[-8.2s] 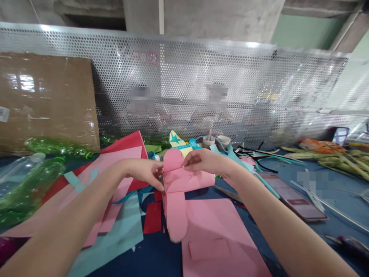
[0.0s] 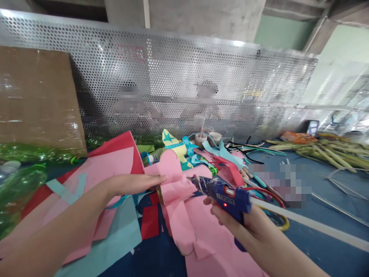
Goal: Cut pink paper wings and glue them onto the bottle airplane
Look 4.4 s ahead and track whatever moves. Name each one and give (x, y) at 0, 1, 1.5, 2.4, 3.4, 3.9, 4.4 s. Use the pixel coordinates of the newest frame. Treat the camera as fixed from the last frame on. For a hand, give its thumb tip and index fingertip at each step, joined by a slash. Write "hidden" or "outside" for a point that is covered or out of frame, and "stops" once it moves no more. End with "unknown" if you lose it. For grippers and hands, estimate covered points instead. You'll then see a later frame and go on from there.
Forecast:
blue hot glue gun: (227, 200) (226, 201) (215, 215) (210, 220) stops
left hand: (166, 180)/(171, 179) (170, 187)/(174, 185) (171, 187)/(171, 185) (171, 190)/(174, 185) (173, 189)/(176, 186) (175, 191)/(179, 185) (167, 192)/(177, 188)
right hand: (214, 206)/(206, 202) (212, 210)/(207, 203) (207, 228)/(196, 218) (203, 233)/(200, 226) (197, 236)/(199, 219) (204, 239)/(199, 233) (200, 234)/(199, 230)

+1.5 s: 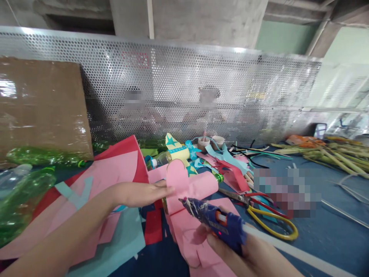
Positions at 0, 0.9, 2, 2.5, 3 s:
blue hot glue gun: (219, 221) (214, 226) stops
left hand: (174, 191)/(175, 189) (174, 194)/(178, 189) (177, 193)/(179, 190) (178, 195)/(182, 189) (171, 196)/(180, 192)
right hand: (211, 233)/(200, 223) (207, 239)/(204, 231) (201, 242)/(203, 225) (208, 245)/(203, 239) (204, 239)/(202, 236)

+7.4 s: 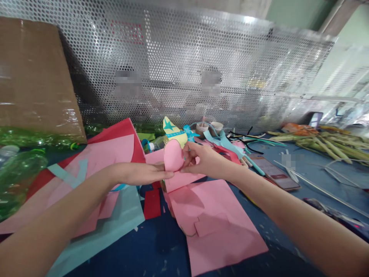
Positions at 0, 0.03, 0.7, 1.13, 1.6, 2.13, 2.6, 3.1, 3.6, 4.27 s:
pink paper-covered bottle airplane: (182, 177) (182, 177) (180, 176) (181, 174) (182, 178) (182, 175) (182, 174) (181, 175) (180, 174) (180, 166)
left hand: (177, 173)/(180, 165) (177, 173)/(180, 165) (178, 175)/(175, 165) (177, 174)/(176, 170) (178, 174)/(184, 162) (180, 172)/(184, 162) (180, 171)/(184, 159) (175, 172)/(179, 167) (179, 174)/(184, 164) (174, 162)/(177, 163)
right hand: (182, 171)/(187, 159) (182, 171)/(187, 160) (182, 171)/(187, 162) (190, 159)/(197, 157) (193, 172)/(191, 165) (193, 166)/(192, 166) (190, 166)/(193, 161) (182, 170)/(190, 161) (182, 169)/(188, 159) (204, 149)/(201, 148)

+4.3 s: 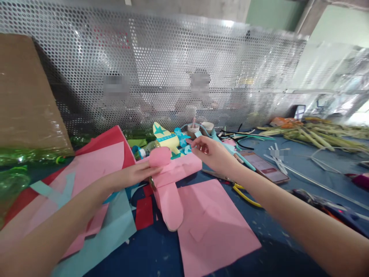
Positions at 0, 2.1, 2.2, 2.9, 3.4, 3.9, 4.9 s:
pink paper-covered bottle airplane: (171, 172) (179, 171) (178, 170) (172, 163) (185, 166) stops
small pink paper strip: (202, 225) (202, 225) (202, 225) (215, 202) (229, 177) (229, 177) (228, 181)
left hand: (163, 168)/(168, 169) (170, 163)/(171, 163) unknown
right hand: (193, 152)/(190, 152) (210, 177)/(205, 175) (205, 199)/(201, 188) (210, 192)/(210, 196) (226, 165)/(230, 173) (225, 166)/(232, 174) (220, 168)/(229, 175)

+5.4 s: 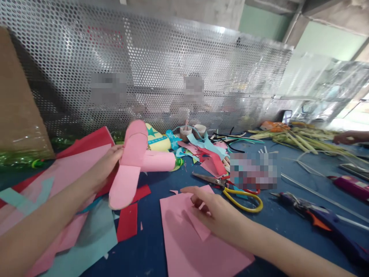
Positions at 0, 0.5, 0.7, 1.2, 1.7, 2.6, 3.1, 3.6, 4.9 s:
pink paper-covered bottle airplane: (160, 173) (142, 174) stops
small pink paper strip: (198, 220) (190, 204) (186, 197) (192, 178) (182, 186) stops
pink paper sheet: (201, 235) (201, 235) (201, 235) (202, 232) (197, 229) (205, 220) (200, 238) (199, 230) (209, 208)
right hand: (196, 207)/(181, 196) (198, 196)/(191, 178) (194, 218)/(184, 205) (205, 182)/(196, 176) outside/(185, 235) (230, 230)/(208, 201) (232, 272)/(219, 264) (228, 235)/(233, 246) (229, 204)/(236, 212)

